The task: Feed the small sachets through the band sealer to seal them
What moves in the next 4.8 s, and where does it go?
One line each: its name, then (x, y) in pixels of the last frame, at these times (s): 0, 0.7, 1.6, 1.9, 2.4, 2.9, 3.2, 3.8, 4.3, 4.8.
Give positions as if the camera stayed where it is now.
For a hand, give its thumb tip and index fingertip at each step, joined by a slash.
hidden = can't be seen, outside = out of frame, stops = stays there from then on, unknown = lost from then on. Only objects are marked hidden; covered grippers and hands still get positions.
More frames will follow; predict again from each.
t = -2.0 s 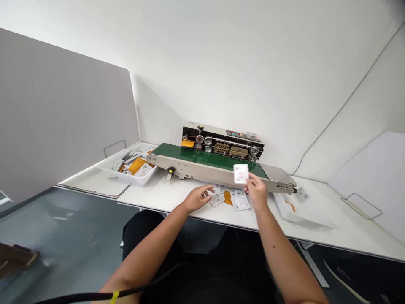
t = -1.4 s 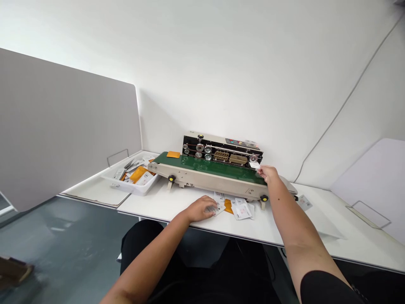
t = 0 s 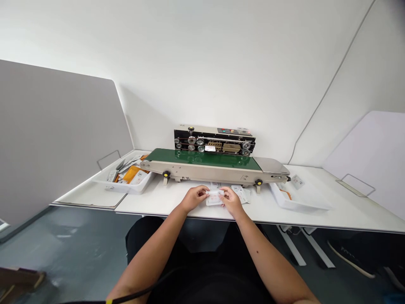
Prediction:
white sachet: (214, 195) (212, 181) (235, 152) stops
white sachet: (215, 186) (215, 186) (215, 186) (215, 186) (215, 191) (215, 197) (216, 197) (230, 170) (248, 151) (218, 151)
right hand: (219, 195)/(220, 190) (212, 185)/(211, 183) unknown

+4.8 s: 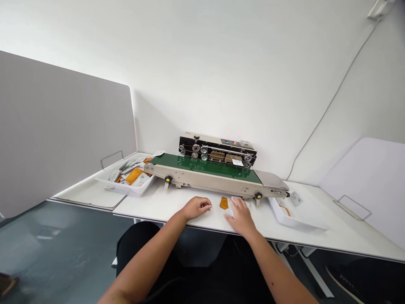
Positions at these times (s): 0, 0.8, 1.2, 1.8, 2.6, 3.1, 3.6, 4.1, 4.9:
white sachet: (240, 209) (239, 210) (219, 201) (222, 200) (233, 178) (241, 161) stops
white sachet: hidden hidden (238, 204) (238, 204) (238, 204) (238, 204) (232, 207) (224, 210) (222, 205)
orange sachet: (224, 203) (224, 203) (224, 203) (224, 203) (224, 203) (224, 203) (217, 206) (215, 211) (214, 211)
left hand: (210, 208)/(211, 209) (211, 206)/(212, 201) (211, 202)/(211, 199) (211, 202)/(208, 200) (210, 203)/(209, 199) (211, 205)/(211, 200) (213, 212)/(215, 201) stops
right hand: (228, 211)/(230, 200) (234, 209)/(229, 203) (218, 201)/(216, 198) (211, 207)/(211, 203) unknown

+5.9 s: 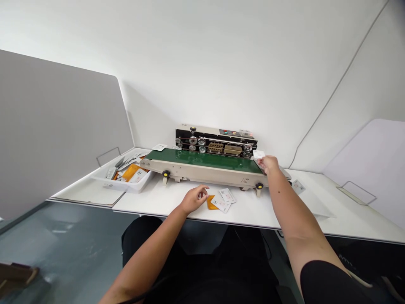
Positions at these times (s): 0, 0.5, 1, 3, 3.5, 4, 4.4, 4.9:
white sachet: (259, 155) (243, 153) (243, 153) (243, 153) (243, 153) hidden hidden hidden
orange sachet: (211, 203) (211, 203) hidden (227, 178) (258, 156) (241, 154) stops
left hand: (208, 196)/(208, 189) (209, 197)/(210, 191) (215, 205)/(216, 203) (212, 200)/(211, 196) (211, 201)/(212, 199) (211, 201)/(211, 199) (211, 202)/(212, 197) (213, 204)/(215, 191)
right hand: (259, 157)/(261, 156) (254, 156)/(256, 153) (215, 209)/(212, 195) (231, 181)/(230, 181) (262, 158)/(265, 158) (260, 156)/(262, 153) (213, 208)/(215, 193) (221, 197)/(216, 194)

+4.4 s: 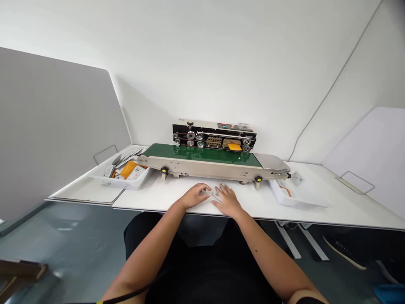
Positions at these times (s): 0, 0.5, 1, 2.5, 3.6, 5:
white sachet: (216, 196) (216, 192) (218, 190) (246, 148) (215, 145) (215, 145)
white sachet: hidden hidden hidden (212, 194) (213, 192) (220, 182)
left hand: (210, 196)/(211, 191) (212, 198)/(214, 186) (209, 193)/(211, 182) (209, 194)/(210, 186) (210, 198)/(213, 189) (206, 190)/(207, 184)
right hand: (213, 202)/(214, 188) (220, 191)/(215, 188) (219, 190)/(218, 187) (247, 150)/(249, 149) (218, 203)/(211, 184) (229, 182)/(225, 179)

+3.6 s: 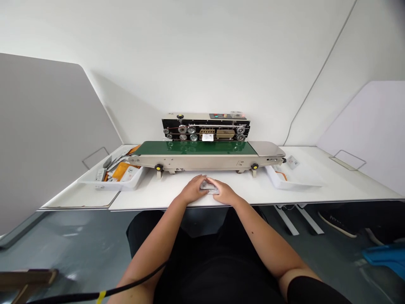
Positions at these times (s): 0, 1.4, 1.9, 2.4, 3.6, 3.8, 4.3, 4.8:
white sachet: (208, 185) (212, 175) (246, 137) (191, 136) stops
white sachet: (213, 191) (213, 191) (213, 191) (213, 191) (209, 187) (207, 187) (204, 196) hidden
left hand: (208, 191)/(209, 181) (202, 184)/(202, 178) (201, 184)/(202, 177) (201, 184)/(202, 177) (204, 184)/(204, 182) (202, 183)/(199, 182) stops
right hand: (216, 195)/(206, 177) (224, 174)/(221, 171) (248, 138)/(250, 137) (240, 141)/(242, 136) (212, 184)/(212, 181) (213, 186)/(212, 177) (209, 192)/(207, 190) unknown

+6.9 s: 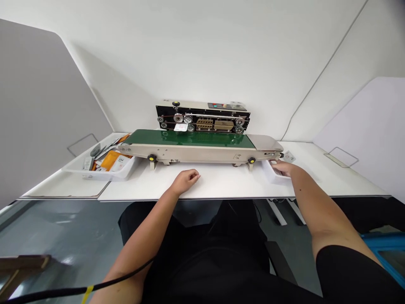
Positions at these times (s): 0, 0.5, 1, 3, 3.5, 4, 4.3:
left hand: (199, 176)/(198, 179) (199, 174)/(198, 177) (201, 174)/(199, 176) (139, 137)/(130, 138) unknown

